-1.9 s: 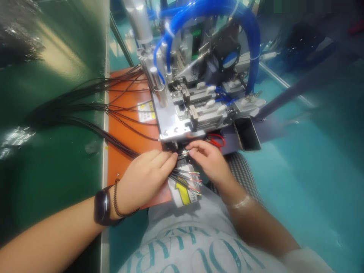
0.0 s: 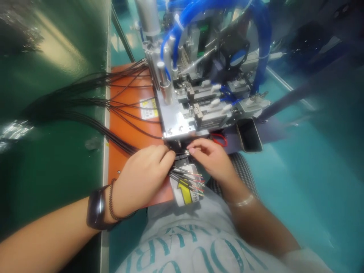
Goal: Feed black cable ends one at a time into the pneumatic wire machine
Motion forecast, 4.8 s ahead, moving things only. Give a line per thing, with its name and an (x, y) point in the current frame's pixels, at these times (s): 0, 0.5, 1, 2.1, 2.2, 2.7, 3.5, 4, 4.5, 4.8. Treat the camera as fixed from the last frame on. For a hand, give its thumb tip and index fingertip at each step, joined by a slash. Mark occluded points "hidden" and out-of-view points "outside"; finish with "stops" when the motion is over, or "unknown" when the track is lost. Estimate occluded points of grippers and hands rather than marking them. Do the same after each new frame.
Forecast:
bundle of black cables: (118, 141) (116, 144) (111, 141) (107, 141) (106, 141) (108, 141) (108, 142) (107, 142) (107, 140) (108, 140)
left hand: (164, 162)/(171, 159) (166, 173)/(171, 160) (165, 170)/(169, 166) (171, 168)/(173, 166) (171, 167)/(173, 166) (171, 166)/(172, 165) (170, 169)/(171, 170) (172, 165)/(171, 168) (170, 167)/(175, 166) (171, 170)/(176, 168)
right hand: (190, 150)/(188, 149) (190, 148)/(191, 151) (195, 158)/(191, 152) (191, 161)/(188, 163) (187, 165)/(183, 167) (187, 161)/(185, 163) (186, 162)/(180, 163) (188, 155)/(183, 157) (184, 157)/(177, 158) (185, 158)/(181, 161)

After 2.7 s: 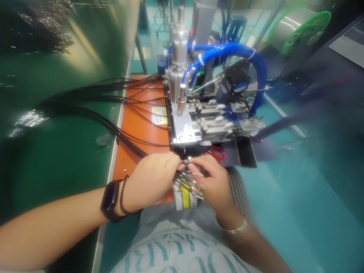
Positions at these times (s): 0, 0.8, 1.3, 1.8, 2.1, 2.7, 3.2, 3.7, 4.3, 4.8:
bundle of black cables: (125, 139) (125, 140) (124, 140) (125, 138) (125, 138) (133, 137) stops
left hand: (176, 169)/(177, 169) (175, 171)/(175, 173) (177, 168)/(175, 171) (175, 170)/(179, 170) (176, 173)/(179, 172) (171, 163)/(186, 156) (174, 162)/(187, 158) (177, 163)/(188, 159) (179, 164)/(188, 161) (180, 165)/(187, 161)
right hand: (190, 166)/(189, 168) (190, 166)/(184, 167) (192, 161)/(187, 162) (188, 162)/(183, 162) (189, 163)/(185, 165) (193, 160)/(193, 160) (194, 159)/(193, 161) (195, 160)/(195, 163) (196, 157)/(192, 155) (195, 155)/(194, 154)

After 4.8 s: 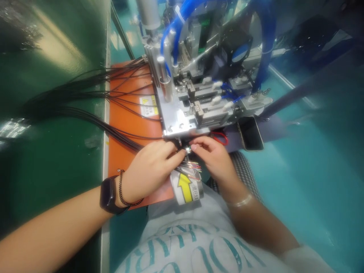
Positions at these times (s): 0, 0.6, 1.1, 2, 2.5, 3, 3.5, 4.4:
bundle of black cables: (119, 136) (121, 137) (122, 138) (111, 139) (108, 138) (105, 132) (104, 135) (108, 137)
left hand: (176, 159)/(184, 153) (176, 159)/(187, 150) (170, 159)/(178, 152) (163, 167)/(173, 154) (163, 167)/(169, 162) (162, 159)/(172, 152) (165, 161)/(167, 158) (170, 166)/(180, 160)
right hand: (192, 146)/(191, 144) (193, 148)/(192, 150) (191, 147)/(186, 145) (193, 150)/(191, 153) (200, 176)/(188, 174) (197, 163)/(188, 160) (192, 163)/(186, 157) (185, 160)/(180, 161)

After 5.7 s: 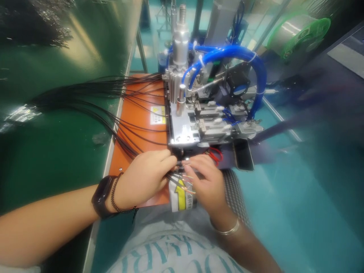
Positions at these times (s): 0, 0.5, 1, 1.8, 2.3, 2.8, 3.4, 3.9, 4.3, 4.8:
bundle of black cables: (119, 140) (125, 137) (127, 138) (127, 140) (125, 142) (125, 141) (117, 134) (117, 141) (119, 142) (120, 143)
left hand: (170, 167)/(168, 172) (170, 165)/(190, 162) (172, 167)/(188, 161) (176, 170)/(186, 162) (168, 168)/(170, 169) (158, 172)/(165, 173) (163, 165)/(169, 165) (170, 171)/(174, 167) (169, 169)/(172, 170) (169, 170)/(169, 173)
right hand: (187, 167)/(182, 167) (190, 162)/(191, 165) (192, 161)/(191, 165) (192, 157)/(188, 155) (190, 157)/(191, 161) (198, 162)/(198, 159) (186, 169)/(182, 163) (194, 172)/(189, 171) (190, 170)/(188, 172) (186, 168)/(182, 169)

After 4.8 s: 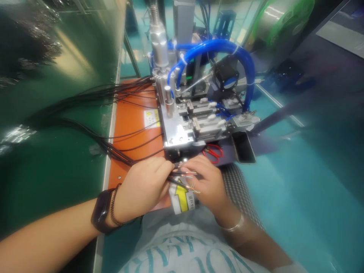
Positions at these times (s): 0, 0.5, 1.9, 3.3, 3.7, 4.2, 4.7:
bundle of black cables: (114, 152) (119, 150) (122, 151) (119, 155) (117, 154) (112, 149) (109, 146)
left hand: (167, 173)/(168, 176) (167, 167)/(181, 160) (174, 171)/(185, 161) (167, 176)/(170, 173) (163, 179)/(170, 168) (163, 170)/(168, 165) (170, 170)/(174, 161)
right hand: (183, 170)/(179, 171) (188, 162)/(189, 169) (189, 158)/(190, 160) (188, 157)/(189, 160) (191, 161)/(189, 161) (189, 178)/(180, 175) (188, 176)/(178, 175)

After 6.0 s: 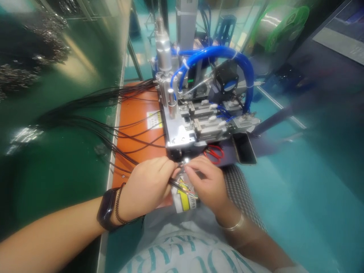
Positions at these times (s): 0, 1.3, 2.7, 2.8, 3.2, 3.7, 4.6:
bundle of black cables: (115, 149) (122, 147) (126, 153) (127, 152) (128, 152) (124, 150) (119, 144)
left hand: (172, 174)/(170, 176) (176, 168)/(185, 162) (168, 172)/(173, 170) (169, 172)/(173, 169) (166, 178)/(170, 168) (164, 179)/(170, 173) (172, 169)/(175, 166)
right hand: (187, 169)/(183, 171) (191, 161)/(192, 163) (190, 158)/(192, 165) (191, 158)/(192, 165) (193, 157)/(193, 163) (189, 186)/(179, 175) (189, 170)/(186, 159)

